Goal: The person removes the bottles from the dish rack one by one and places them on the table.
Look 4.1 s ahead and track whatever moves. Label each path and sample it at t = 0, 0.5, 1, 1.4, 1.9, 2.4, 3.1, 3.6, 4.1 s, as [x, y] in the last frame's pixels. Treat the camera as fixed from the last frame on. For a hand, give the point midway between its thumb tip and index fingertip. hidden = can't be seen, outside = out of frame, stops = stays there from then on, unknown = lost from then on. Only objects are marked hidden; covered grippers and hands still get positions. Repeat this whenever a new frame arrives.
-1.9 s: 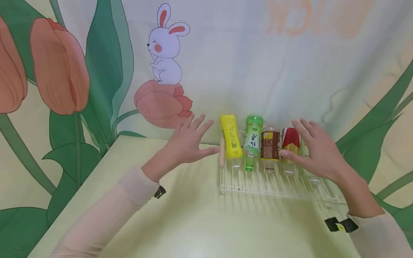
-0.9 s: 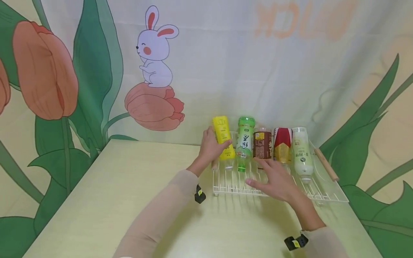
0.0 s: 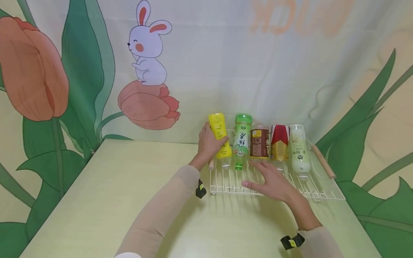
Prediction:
yellow-label bottle: [221, 138] [221, 138] [220, 138] [220, 138] [221, 137] [222, 134] [213, 105] [212, 136] [213, 145]
left hand: [219, 130] [219, 130] [218, 130] [217, 129] [216, 127] [217, 122] [214, 106] [218, 136] [217, 145]

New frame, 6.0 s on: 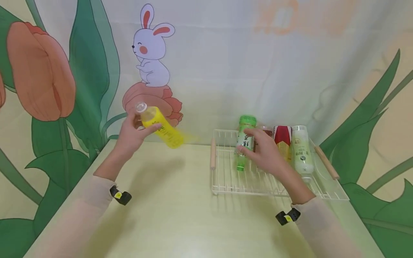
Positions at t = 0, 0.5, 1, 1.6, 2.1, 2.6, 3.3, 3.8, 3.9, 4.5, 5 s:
yellow-label bottle: [161, 127] [123, 141] [112, 144] [108, 144] stops
green tea bottle with green cap: [245, 140] [245, 140] [240, 141] [235, 138] [234, 138] [228, 135] [214, 159] [215, 165] [215, 166] [196, 147] [145, 133]
left hand: [160, 118] [128, 129] [117, 133] [114, 138] [118, 150] [146, 156] [214, 151] [215, 160] [214, 161] [196, 146] [152, 131]
right hand: [238, 138] [248, 139] [241, 146] [235, 143] [236, 140] [233, 141] [225, 158] [221, 163] [221, 163] [234, 148] [259, 138]

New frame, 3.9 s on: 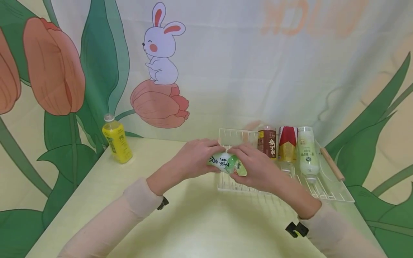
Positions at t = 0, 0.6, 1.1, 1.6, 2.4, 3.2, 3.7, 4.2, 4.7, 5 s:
green tea bottle with green cap: [227, 163] [206, 145] [155, 130] [144, 136] [139, 138] stops
brown-label bottle: [267, 143] [267, 143] [267, 143] [267, 144] [261, 144] [262, 139] [246, 143] [231, 159] [231, 161] [217, 148]
left hand: [221, 160] [203, 145] [159, 129] [149, 134] [145, 139] [160, 153] [211, 147] [225, 156] [224, 158] [213, 149]
right hand: [227, 162] [241, 146] [265, 138] [265, 144] [260, 147] [260, 145] [248, 148] [234, 160] [231, 160] [241, 150]

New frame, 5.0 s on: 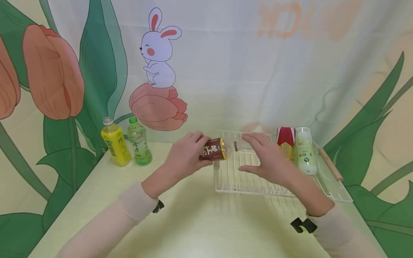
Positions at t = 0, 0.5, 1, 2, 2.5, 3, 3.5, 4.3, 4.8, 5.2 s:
brown-label bottle: [214, 149] [169, 134] [164, 141] [159, 145] [157, 145] [160, 144] stops
red and gold label bottle: [286, 145] [286, 145] [286, 145] [279, 144] [275, 144] [275, 137] [244, 143] [230, 163] [228, 163] [218, 155]
left hand: [210, 151] [173, 135] [167, 141] [166, 147] [166, 148] [166, 158] [205, 151] [221, 161] [221, 160] [211, 153]
right hand: [238, 151] [265, 136] [277, 140] [279, 143] [273, 149] [274, 147] [250, 149] [233, 163] [232, 162] [241, 155]

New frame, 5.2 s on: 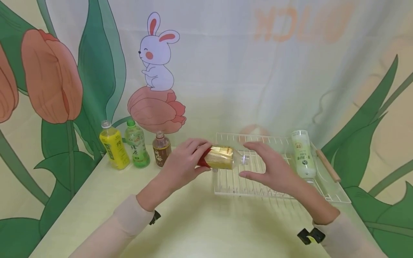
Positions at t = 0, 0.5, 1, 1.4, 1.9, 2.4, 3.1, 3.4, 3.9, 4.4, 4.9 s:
red and gold label bottle: [216, 158] [192, 143] [178, 142] [177, 146] [177, 149] [176, 150] [175, 151] [177, 147] stops
pale green and white bottle: [304, 156] [304, 156] [304, 156] [303, 157] [303, 154] [302, 153] [291, 144] [273, 140] [250, 155] [246, 161] [243, 156]
left hand: [210, 155] [191, 146] [181, 144] [181, 146] [179, 149] [177, 151] [179, 150] [200, 143] [237, 150] [234, 158] [229, 154]
right hand: [239, 157] [275, 142] [299, 144] [298, 153] [295, 160] [296, 164] [290, 152] [278, 147] [255, 156] [246, 162] [245, 156]

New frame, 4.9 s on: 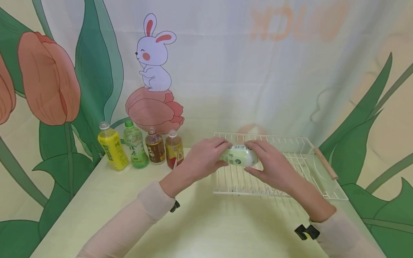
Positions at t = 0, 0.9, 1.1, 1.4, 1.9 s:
pale green and white bottle: [237, 156] [204, 138] [202, 142] [200, 147] [199, 148]
left hand: [227, 153] [204, 142] [203, 144] [202, 147] [199, 147]
right hand: [243, 156] [261, 158] [261, 162] [258, 166] [253, 175]

